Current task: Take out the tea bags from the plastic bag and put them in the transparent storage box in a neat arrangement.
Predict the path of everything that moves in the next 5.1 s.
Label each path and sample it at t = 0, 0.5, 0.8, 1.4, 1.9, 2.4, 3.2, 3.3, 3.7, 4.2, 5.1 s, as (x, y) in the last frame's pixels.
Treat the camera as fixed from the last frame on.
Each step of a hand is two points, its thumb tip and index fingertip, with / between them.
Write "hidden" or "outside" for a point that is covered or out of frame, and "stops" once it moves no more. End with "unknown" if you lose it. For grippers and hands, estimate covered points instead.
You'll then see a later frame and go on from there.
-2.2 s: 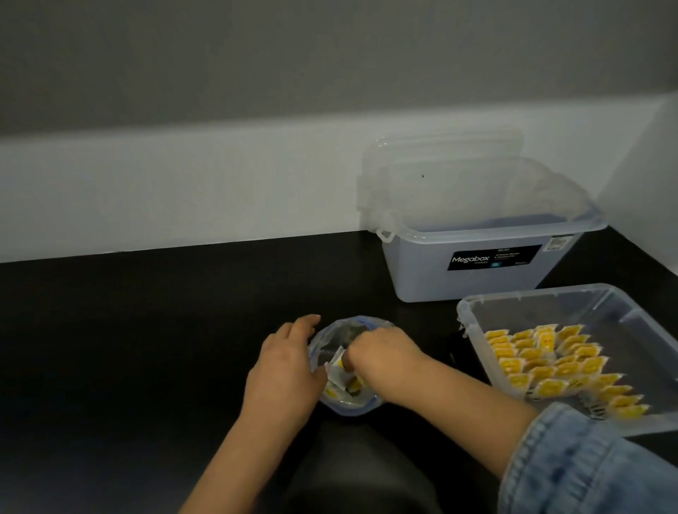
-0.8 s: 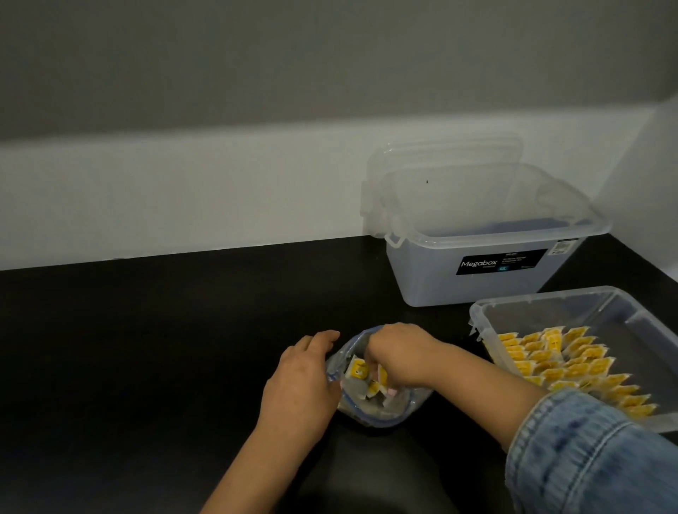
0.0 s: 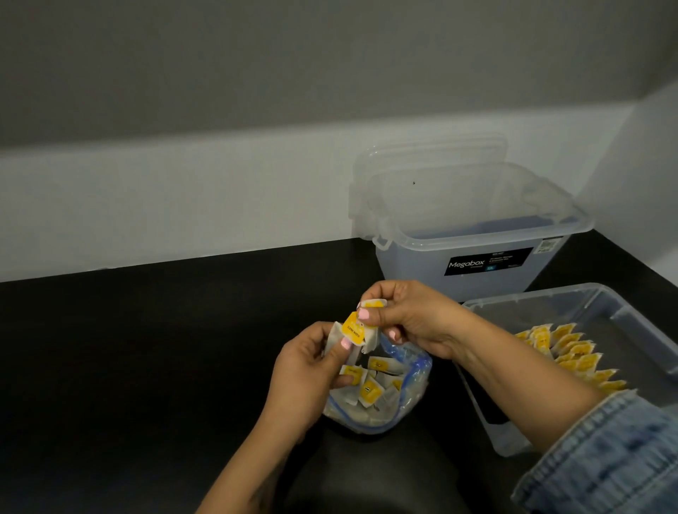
tea bag with yellow tag: (371, 320) (412, 324) (523, 324) (581, 399) (573, 391) (644, 378) hidden hidden hidden hidden hidden
tea bag with yellow tag: (345, 338) (370, 331) (418, 327) (487, 325) (499, 324) (550, 348) (587, 405) stops
left hand: (350, 337)/(358, 329) (381, 322)/(388, 308) (427, 321)/(433, 311) (516, 315)/(509, 307) (532, 317)/(523, 306) (586, 337)/(564, 312) (547, 325)/(545, 299) (549, 326)/(545, 301) (539, 326)/(532, 300) (416, 318)/(424, 290) (336, 361)/(343, 332)
right hand: (352, 316)/(358, 311) (411, 303)/(406, 306) (515, 308)/(514, 304) (584, 372)/(582, 380) (575, 371)/(566, 368) (587, 326)/(574, 317) (587, 380)/(588, 382) (585, 379)/(579, 379) (581, 373)/(576, 372) (494, 354)/(491, 348) (367, 405)/(351, 371)

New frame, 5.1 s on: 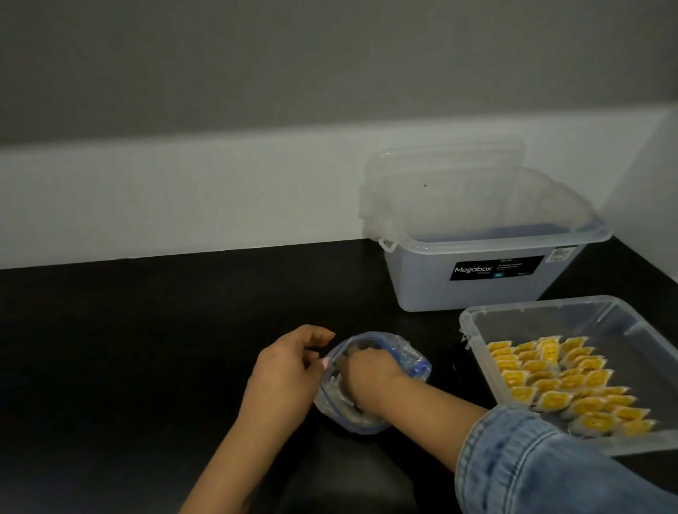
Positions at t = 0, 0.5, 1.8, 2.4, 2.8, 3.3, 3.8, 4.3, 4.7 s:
clear plastic bag with blue zip: (371, 383) (374, 390) (405, 378) stops
tea bag with yellow tag: hidden (345, 390) (526, 399) (505, 404) hidden hidden hidden hidden hidden
tea bag with yellow tag: (540, 442) (540, 442) (540, 442) (540, 442) (540, 442) (523, 430) (512, 424) (512, 423) (522, 423)
left hand: (331, 359)/(339, 330) (338, 360)/(345, 330) (456, 358)/(463, 331) (459, 362)/(467, 335) (471, 360)/(477, 334) (506, 385)/(502, 345) (505, 387)/(502, 345) (499, 383)/(501, 344) (370, 335)/(391, 320)
right hand: (363, 405)/(350, 371) (346, 397)/(348, 365) (520, 384)/(514, 381) (501, 371)/(481, 368) (538, 428)/(510, 419) (527, 417)/(504, 410) (505, 403)/(498, 398) (500, 387)/(492, 379) (503, 378)/(513, 363)

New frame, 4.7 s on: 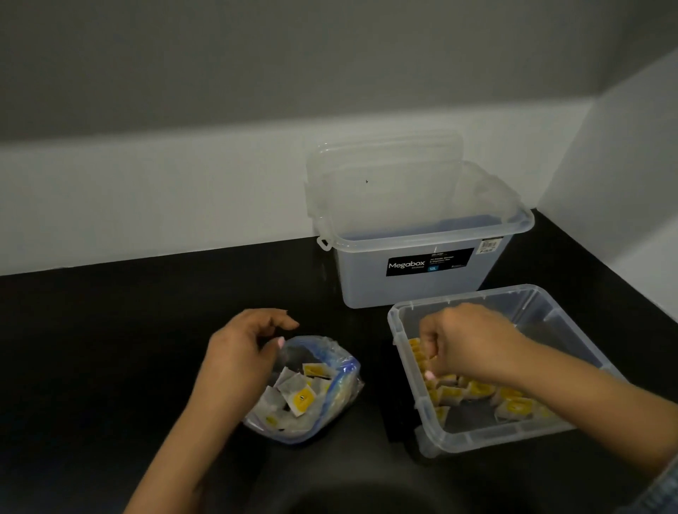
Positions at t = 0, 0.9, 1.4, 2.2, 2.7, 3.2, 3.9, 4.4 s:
clear plastic bag with blue zip: (303, 389) (290, 390) (291, 388) (285, 385) stops
tea bag with yellow tag: hidden hidden hidden (307, 325) (379, 354) (486, 369) (455, 396) (465, 404)
tea bag with yellow tag: hidden hidden hidden (287, 321) (367, 333) (397, 331) (407, 323) (442, 325)
left hand: (289, 338)/(303, 323) (250, 377)/(273, 349) (253, 377)/(272, 344) (284, 329)/(302, 323) (367, 334)/(377, 337) (376, 319)/(392, 322) (390, 318)/(400, 314) (441, 322)/(440, 314)
right hand: (422, 372)/(430, 357) (292, 411)/(288, 374) (294, 398)/(297, 366) (293, 317)/(294, 317) (366, 320)/(374, 317) (478, 356)/(483, 356) (460, 365)/(448, 370) (457, 348)/(448, 319)

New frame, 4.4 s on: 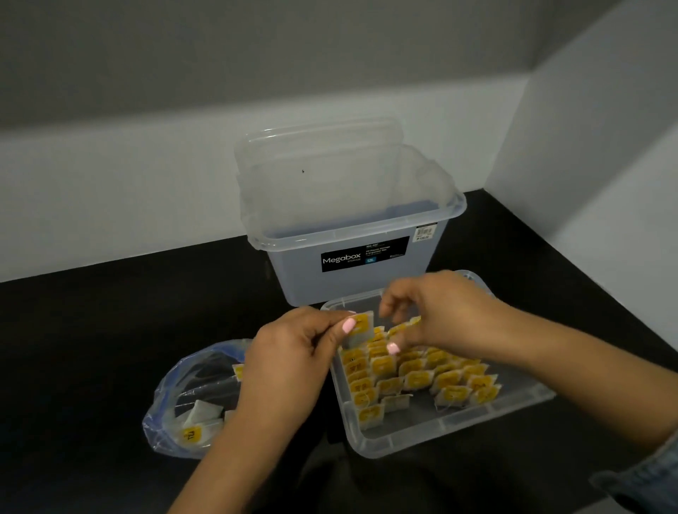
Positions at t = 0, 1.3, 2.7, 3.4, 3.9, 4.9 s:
clear plastic bag with blue zip: (203, 400) (203, 400) (213, 416) (221, 407) (197, 404) (197, 404)
tea bag with yellow tag: (359, 327) (420, 387) hidden hidden hidden hidden
tea bag with yellow tag: hidden hidden hidden hidden (208, 348) (293, 280)
tea bag with yellow tag: hidden hidden hidden (195, 430) (198, 340) (275, 299)
left hand: (354, 326)/(360, 314) (352, 343)/(356, 308) (172, 426)/(172, 365) (168, 408)/(165, 354) (153, 335)/(190, 333) (275, 308)/(287, 295)
right hand: (381, 348)/(372, 317) (420, 366)/(416, 369) (203, 440)/(203, 391) (203, 401)/(202, 392) (190, 347)/(192, 314) (302, 281)/(307, 285)

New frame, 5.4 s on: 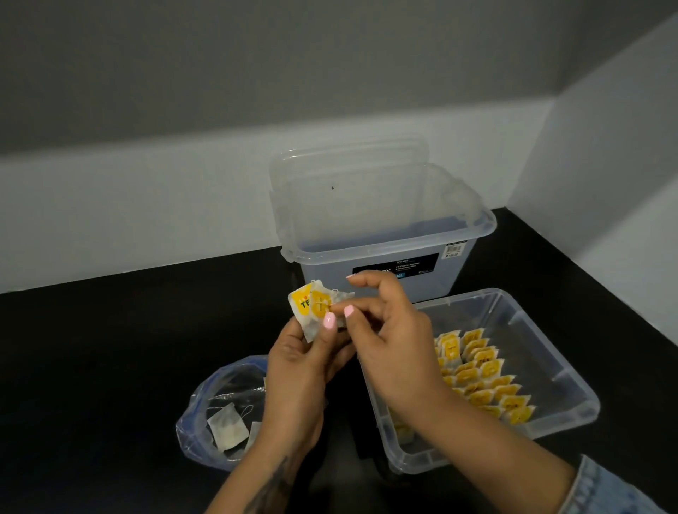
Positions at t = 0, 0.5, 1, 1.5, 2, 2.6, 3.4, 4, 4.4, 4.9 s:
clear plastic bag with blue zip: (233, 413) (233, 413) (233, 413) (233, 413) (233, 413) (233, 413) (233, 413) (233, 413) (282, 415) (254, 459)
tea bag with yellow tag: (331, 304) (362, 322) (450, 365) (407, 433) (418, 443) stops
tea bag with yellow tag: (307, 307) (345, 317) (362, 309) (359, 314) (366, 316) (437, 374) (426, 422) (429, 429) stops
left hand: (329, 316)/(343, 299) (367, 328)/(371, 322) (370, 325)/(376, 311) (369, 328)/(374, 312) (376, 332)/(373, 317) (414, 367)/(407, 317) (384, 358)/(376, 319) (233, 360)/(239, 349) (261, 370)/(263, 336) (252, 409)/(247, 340)
right hand: (344, 304)/(345, 273) (372, 328)/(354, 306) (445, 352)/(451, 348) (405, 406)/(403, 407) (401, 420)/(401, 398) (436, 368)/(433, 365) (427, 399)/(419, 396) (362, 380)/(374, 372) (273, 435)/(273, 418) (278, 423)/(260, 408)

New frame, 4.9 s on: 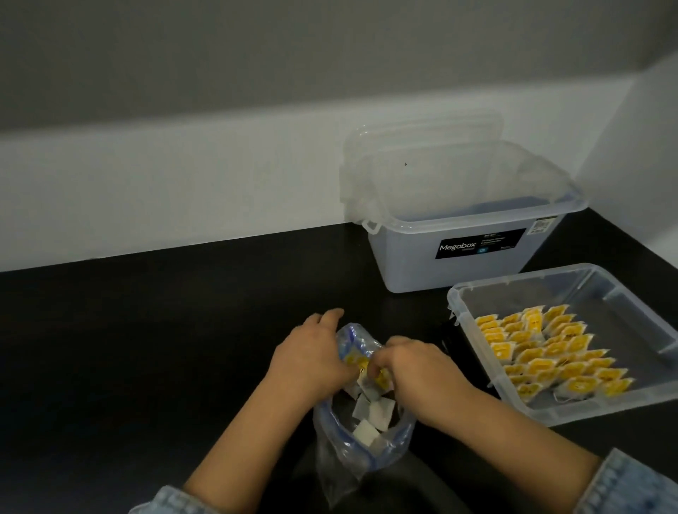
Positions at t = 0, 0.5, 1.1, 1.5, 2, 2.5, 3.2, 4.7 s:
clear plastic bag with blue zip: (362, 408) (370, 399) (375, 396) (373, 390) (378, 390) stops
tea bag with yellow tag: hidden hidden hidden (368, 361) (370, 339) (381, 323) (594, 344) (590, 382)
left hand: (358, 363)/(344, 302) (345, 342)/(340, 321) (344, 346)/(338, 322) (339, 336)/(332, 305) (352, 308)/(360, 326) (375, 310)/(382, 304) (526, 338)/(513, 276) (412, 316)/(429, 277)
right hand: (382, 378)/(361, 365) (363, 392)/(372, 390) (360, 369)/(357, 364) (363, 358)/(355, 347) (366, 344)/(358, 334) (395, 305)/(386, 284) (586, 327)/(580, 330) (511, 334)/(518, 328)

